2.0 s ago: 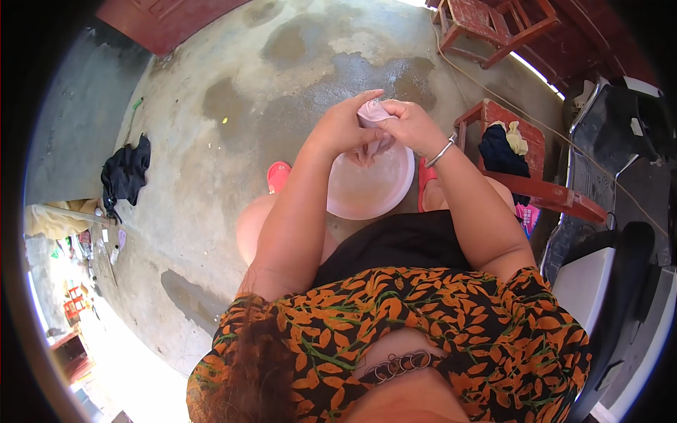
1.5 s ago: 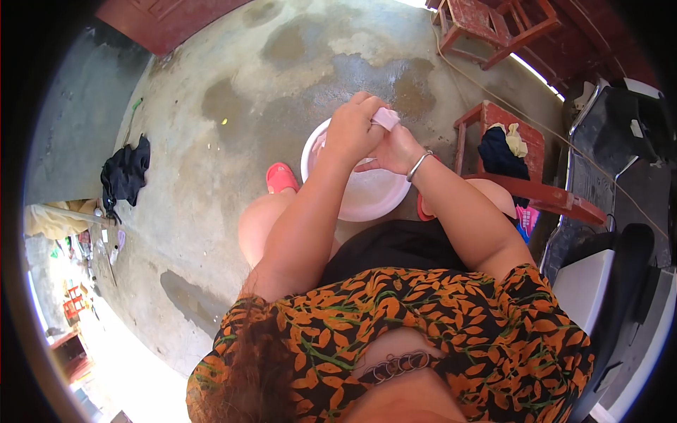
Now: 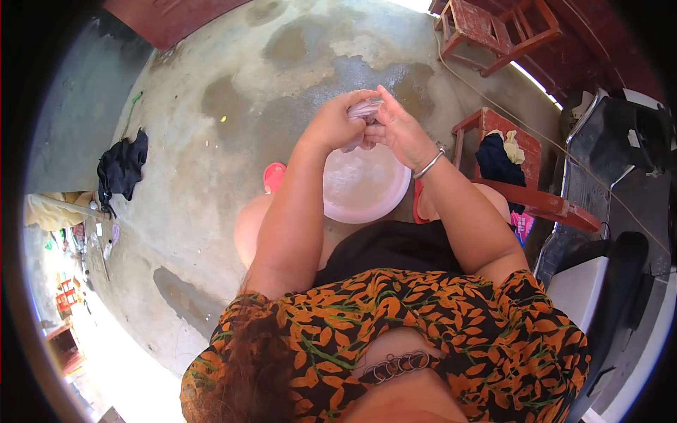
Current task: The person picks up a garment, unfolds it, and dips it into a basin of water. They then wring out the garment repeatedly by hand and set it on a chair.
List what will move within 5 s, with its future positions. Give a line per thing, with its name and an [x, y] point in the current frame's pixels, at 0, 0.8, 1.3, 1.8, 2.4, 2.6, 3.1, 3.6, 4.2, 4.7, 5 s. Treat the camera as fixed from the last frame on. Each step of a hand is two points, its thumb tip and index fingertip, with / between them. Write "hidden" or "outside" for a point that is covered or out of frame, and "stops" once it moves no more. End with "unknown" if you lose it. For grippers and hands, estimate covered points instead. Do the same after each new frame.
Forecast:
pale pink garment: [363, 116] [380, 120] [379, 125] [370, 145] [354, 127] [381, 120] [378, 119] [376, 127] [355, 133] [357, 123] [356, 113]
left hand: [366, 122]/[375, 98] [377, 97]/[366, 103] [369, 94]/[358, 101] [388, 129]/[378, 79] [418, 136]/[407, 131] [419, 147]/[407, 145] [417, 140]/[400, 144] [368, 108]/[359, 110] [339, 89]/[335, 86] [344, 92]/[339, 90] [317, 84]/[313, 82]
right hand: [383, 105]/[377, 93] [385, 102]/[380, 95] [383, 109]/[374, 103] [376, 113]/[364, 108] [393, 105]/[363, 112] [398, 103]/[376, 110] [382, 115]/[374, 116] [383, 110]/[375, 106] [367, 140]/[369, 142] [372, 132]/[367, 124] [400, 110]/[396, 103]

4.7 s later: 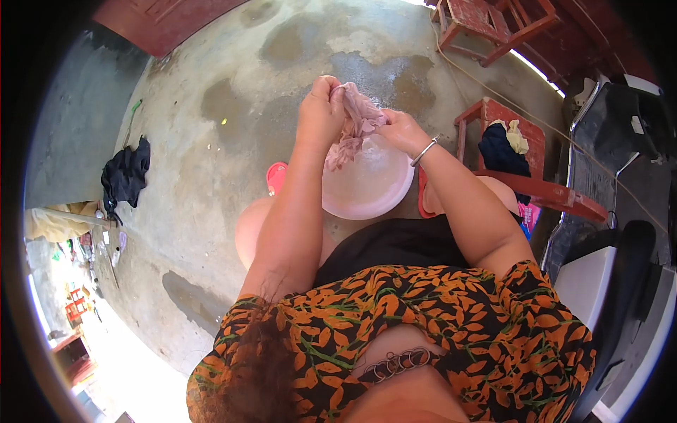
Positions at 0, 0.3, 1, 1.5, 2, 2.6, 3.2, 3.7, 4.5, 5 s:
pale pink garment: [355, 121] [354, 110] [355, 120] [350, 167] [352, 161] [355, 160] [361, 159] [388, 115] [388, 123] [394, 122]
left hand: [340, 89]/[335, 87] [311, 83]/[307, 81] [301, 89]/[300, 88] [325, 140]/[319, 130] [341, 172]/[338, 155] [344, 180]/[341, 165] [354, 165]/[352, 141] [360, 155]/[362, 130] [403, 133]/[391, 101] [414, 148]/[394, 98]
right hand: [371, 128]/[367, 121] [400, 104]/[394, 97] [430, 79]/[417, 79] [393, 159]/[394, 147] [372, 169]/[372, 150] [383, 198]/[373, 188] [364, 148]/[367, 152] [426, 77]/[408, 83] [388, 99]/[370, 103] [400, 94]/[382, 94]

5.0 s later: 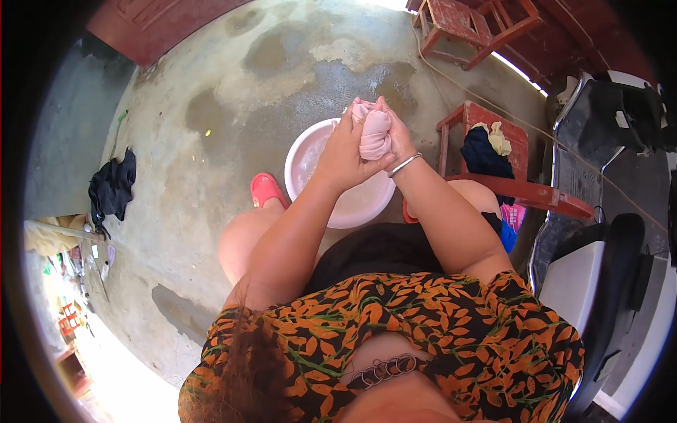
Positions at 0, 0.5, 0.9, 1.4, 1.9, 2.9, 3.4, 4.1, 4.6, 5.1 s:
pale pink garment: [372, 131] [351, 128] [348, 128] [370, 147] [364, 143] [346, 130] [358, 120] [361, 138] [348, 131] [348, 103]
left hand: [393, 157]/[372, 107] [372, 145]/[353, 93] [362, 142]/[352, 99] [376, 161]/[377, 136] [372, 152]/[367, 135] [356, 131]/[348, 117] [352, 137]/[336, 120] [335, 148]/[333, 126] [344, 128]/[328, 86] [333, 141]/[326, 115]
right hand: [378, 103]/[360, 104] [358, 110]/[347, 109] [361, 110]/[353, 103] [368, 109]/[348, 114] [365, 116]/[347, 119] [354, 105]/[345, 111] [384, 73]/[371, 78] [383, 123]/[381, 104] [355, 137]/[350, 103] [374, 94]/[360, 79]

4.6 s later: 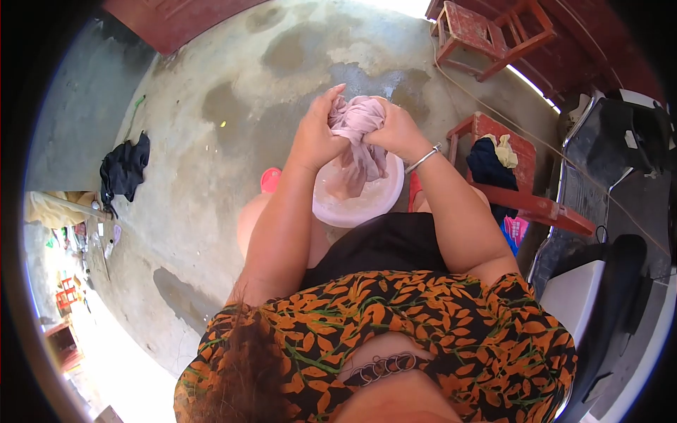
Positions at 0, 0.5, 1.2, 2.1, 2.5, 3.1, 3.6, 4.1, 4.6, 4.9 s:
pale pink garment: [358, 132] [360, 105] [360, 117] [352, 142] [352, 142] [363, 129] [375, 130] [368, 132] [363, 137] [362, 140]
left hand: [354, 129]/[341, 88] [343, 141]/[339, 116] [394, 157]/[388, 141] [339, 107]/[336, 120] [343, 112]/[339, 114] [357, 128]/[355, 113] [391, 145]/[374, 127] [375, 122]/[367, 121] [364, 118]/[357, 112] [362, 117]/[355, 113]
right hand: [363, 139]/[362, 106] [383, 99]/[372, 84] [372, 98]/[349, 102] [347, 120]/[350, 119] [349, 124]/[352, 121] [370, 105]/[364, 101] [379, 94]/[358, 105] [367, 107]/[356, 115] [364, 112]/[358, 118] [363, 112]/[356, 117]

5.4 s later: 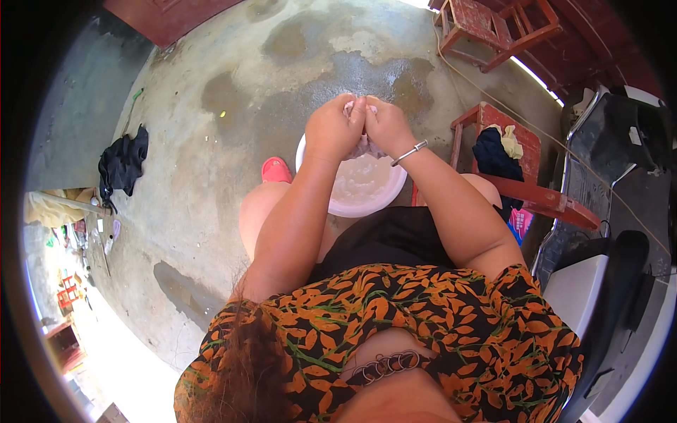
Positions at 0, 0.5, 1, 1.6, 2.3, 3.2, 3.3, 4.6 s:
pale pink garment: [363, 129] [358, 128] [347, 120] [361, 117] [359, 122] [357, 128] [357, 128] [350, 115]
left hand: [361, 100]/[354, 101] [358, 100]/[348, 100] [332, 88]/[325, 94] [357, 111]/[340, 98] [360, 111]/[347, 100] [361, 113]/[345, 108] [357, 110]/[341, 105] [322, 85]/[308, 91]
right hand: [363, 105]/[359, 107] [357, 109]/[356, 108] [359, 111]/[356, 97] [374, 97]/[373, 90] [350, 124]/[359, 98] [361, 154]/[351, 105] [364, 154]/[350, 106] [370, 123]/[362, 98]

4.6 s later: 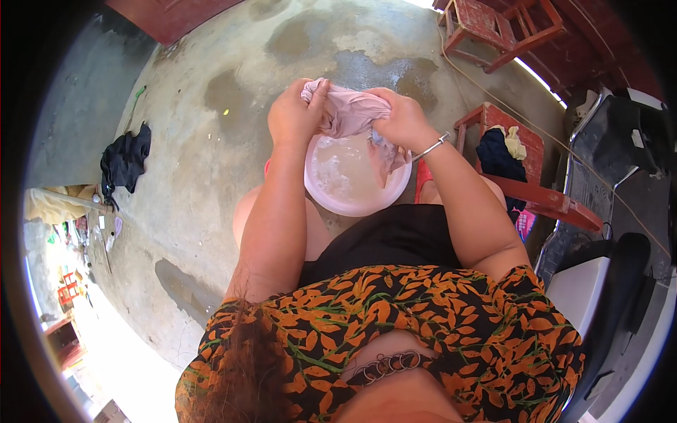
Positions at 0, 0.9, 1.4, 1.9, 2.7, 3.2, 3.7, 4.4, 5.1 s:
pale pink garment: [354, 114] [357, 126] [349, 124] [361, 128] [360, 120] [383, 124] [361, 117] [360, 136] [367, 114]
left hand: [326, 84]/[312, 89] [330, 88]/[318, 88] [332, 88]/[320, 92] [345, 99]/[335, 97] [356, 121]/[356, 101] [396, 138]/[402, 109] [350, 97]/[342, 65] [353, 97]/[347, 94] [369, 130]/[371, 98]
right hand: [374, 122]/[367, 97] [367, 126]/[363, 116] [365, 122]/[359, 117] [372, 113]/[365, 109] [368, 99]/[360, 100] [381, 98]/[360, 104] [366, 99]/[361, 97] [365, 104]/[354, 111] [380, 91]/[372, 86]

